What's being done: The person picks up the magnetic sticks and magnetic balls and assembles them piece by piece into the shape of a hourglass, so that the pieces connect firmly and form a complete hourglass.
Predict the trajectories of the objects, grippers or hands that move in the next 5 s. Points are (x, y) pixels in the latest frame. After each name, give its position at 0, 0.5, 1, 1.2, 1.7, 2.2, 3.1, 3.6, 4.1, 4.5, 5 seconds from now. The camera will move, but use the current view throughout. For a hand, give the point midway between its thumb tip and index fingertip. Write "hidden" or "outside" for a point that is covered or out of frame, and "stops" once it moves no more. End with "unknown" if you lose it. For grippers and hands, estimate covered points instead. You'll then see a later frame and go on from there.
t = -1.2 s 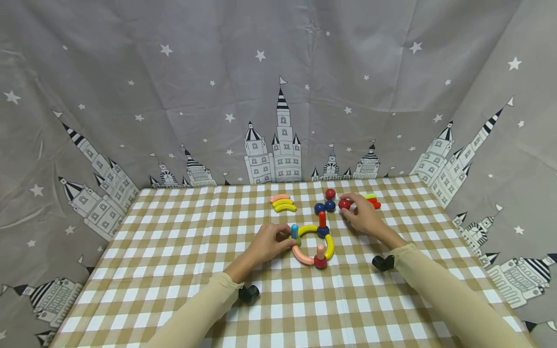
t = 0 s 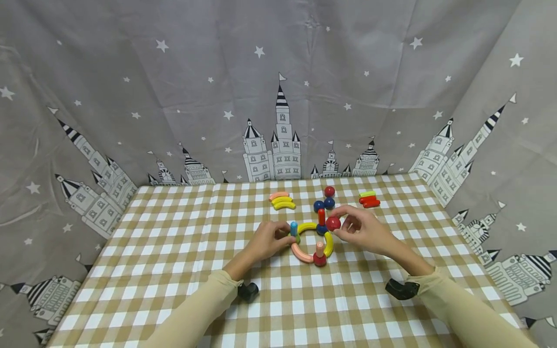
red magnetic ball: (333, 223) (323, 236) (320, 234) (317, 232) (317, 231) (317, 231) (311, 230) stops
right hand: (321, 225) (311, 238) (306, 235) (304, 233) (303, 231) (303, 230) (299, 230) (298, 229) (300, 221) (312, 214) (311, 216)

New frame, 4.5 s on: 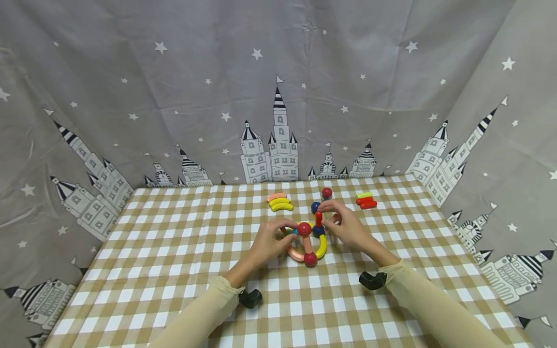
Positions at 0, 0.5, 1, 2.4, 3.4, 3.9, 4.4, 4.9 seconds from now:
left hand: (288, 231) (288, 229) (297, 229) (295, 222) stops
right hand: (309, 215) (308, 217) (307, 217) (308, 226) (305, 229) (306, 229) (326, 220) (347, 206)

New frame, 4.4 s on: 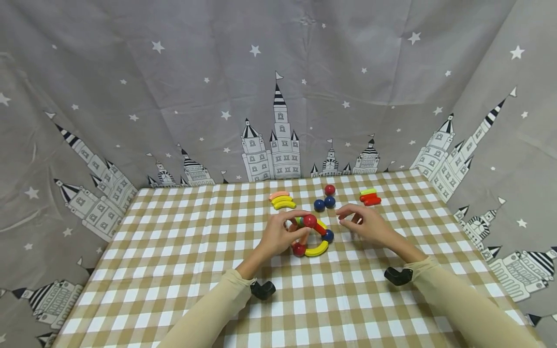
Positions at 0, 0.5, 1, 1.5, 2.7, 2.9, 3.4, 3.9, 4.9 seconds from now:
red magnetic stick: (372, 202) (372, 202) (372, 202) (371, 203) (366, 208) (365, 209) (360, 211) (352, 213) (317, 209)
right hand: (328, 218) (350, 203) (358, 199) (357, 202) (354, 208) (352, 209) (347, 211) (340, 212) (306, 208)

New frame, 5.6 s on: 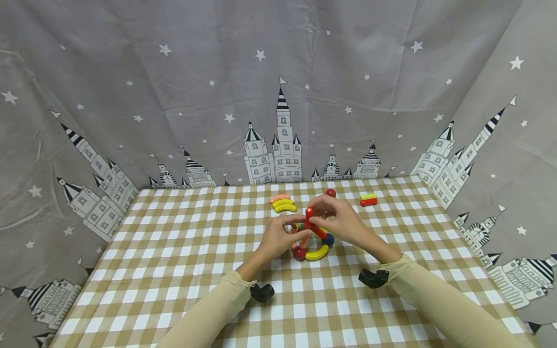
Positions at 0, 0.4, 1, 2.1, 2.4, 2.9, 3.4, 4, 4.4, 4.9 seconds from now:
red magnetic stick: (369, 202) (369, 202) (369, 202) (369, 202) (369, 202) (367, 203) (366, 204) (365, 204) (364, 203) (350, 203)
right hand: (298, 213) (298, 213) (313, 210) (354, 198) (354, 199) (352, 203) (351, 205) (351, 204) (351, 203) (338, 202)

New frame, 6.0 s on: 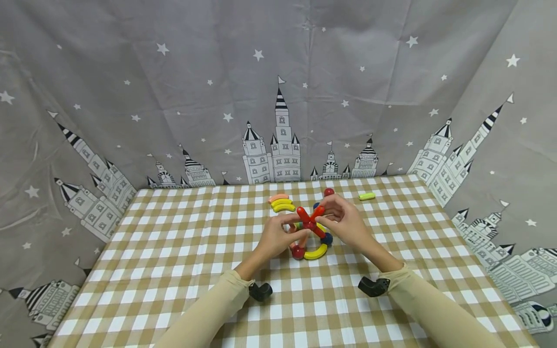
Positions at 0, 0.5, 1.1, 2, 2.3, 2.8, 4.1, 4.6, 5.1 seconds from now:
magnetic stick-and-ball structure with ring base: (311, 240) (311, 239) (311, 239) (311, 239) (311, 239) (311, 239) (314, 240) (318, 242) (330, 241)
red magnetic ball: (310, 224) (310, 224) (310, 224) (310, 225) (310, 224) (310, 224) (314, 225) (318, 226) (330, 226)
red magnetic stick: (303, 214) (303, 214) (303, 215) (303, 215) (303, 214) (303, 214) (307, 215) (311, 216) (323, 216)
red magnetic stick: (318, 214) (318, 213) (318, 214) (318, 214) (318, 213) (318, 214) (322, 214) (326, 216) (339, 217)
blue magnetic ball: (329, 206) (329, 206) (329, 206) (329, 206) (329, 205) (330, 205) (343, 202) (338, 201) (349, 202)
left hand: (298, 225) (298, 225) (299, 225) (298, 225) (299, 225) (299, 226) (302, 226) (307, 228) (318, 227)
right hand: (307, 212) (307, 211) (317, 206) (320, 203) (319, 204) (319, 205) (332, 202) (328, 202) (338, 203)

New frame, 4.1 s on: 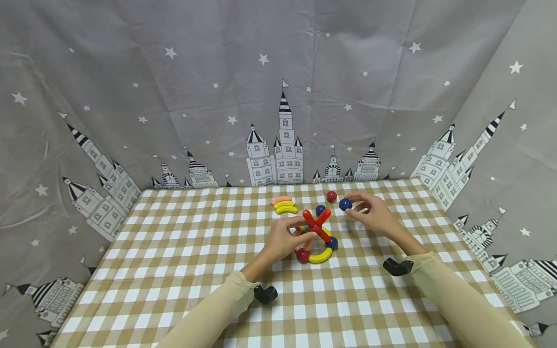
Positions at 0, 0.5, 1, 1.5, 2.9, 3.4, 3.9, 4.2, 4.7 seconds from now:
magnetic stick-and-ball structure with ring base: (316, 243) (320, 244) (331, 243) stops
red magnetic ball: (316, 227) (320, 228) (332, 229) stops
red magnetic stick: (309, 217) (313, 219) (325, 219) (329, 217) stops
red magnetic stick: (324, 217) (328, 219) (340, 219) stops
left hand: (304, 228) (309, 230) (320, 229) (324, 227) (301, 222) (290, 221) (285, 221) (286, 221) (297, 214)
right hand: (334, 204) (330, 205) (340, 205) (342, 205) (327, 223) (325, 222) stops

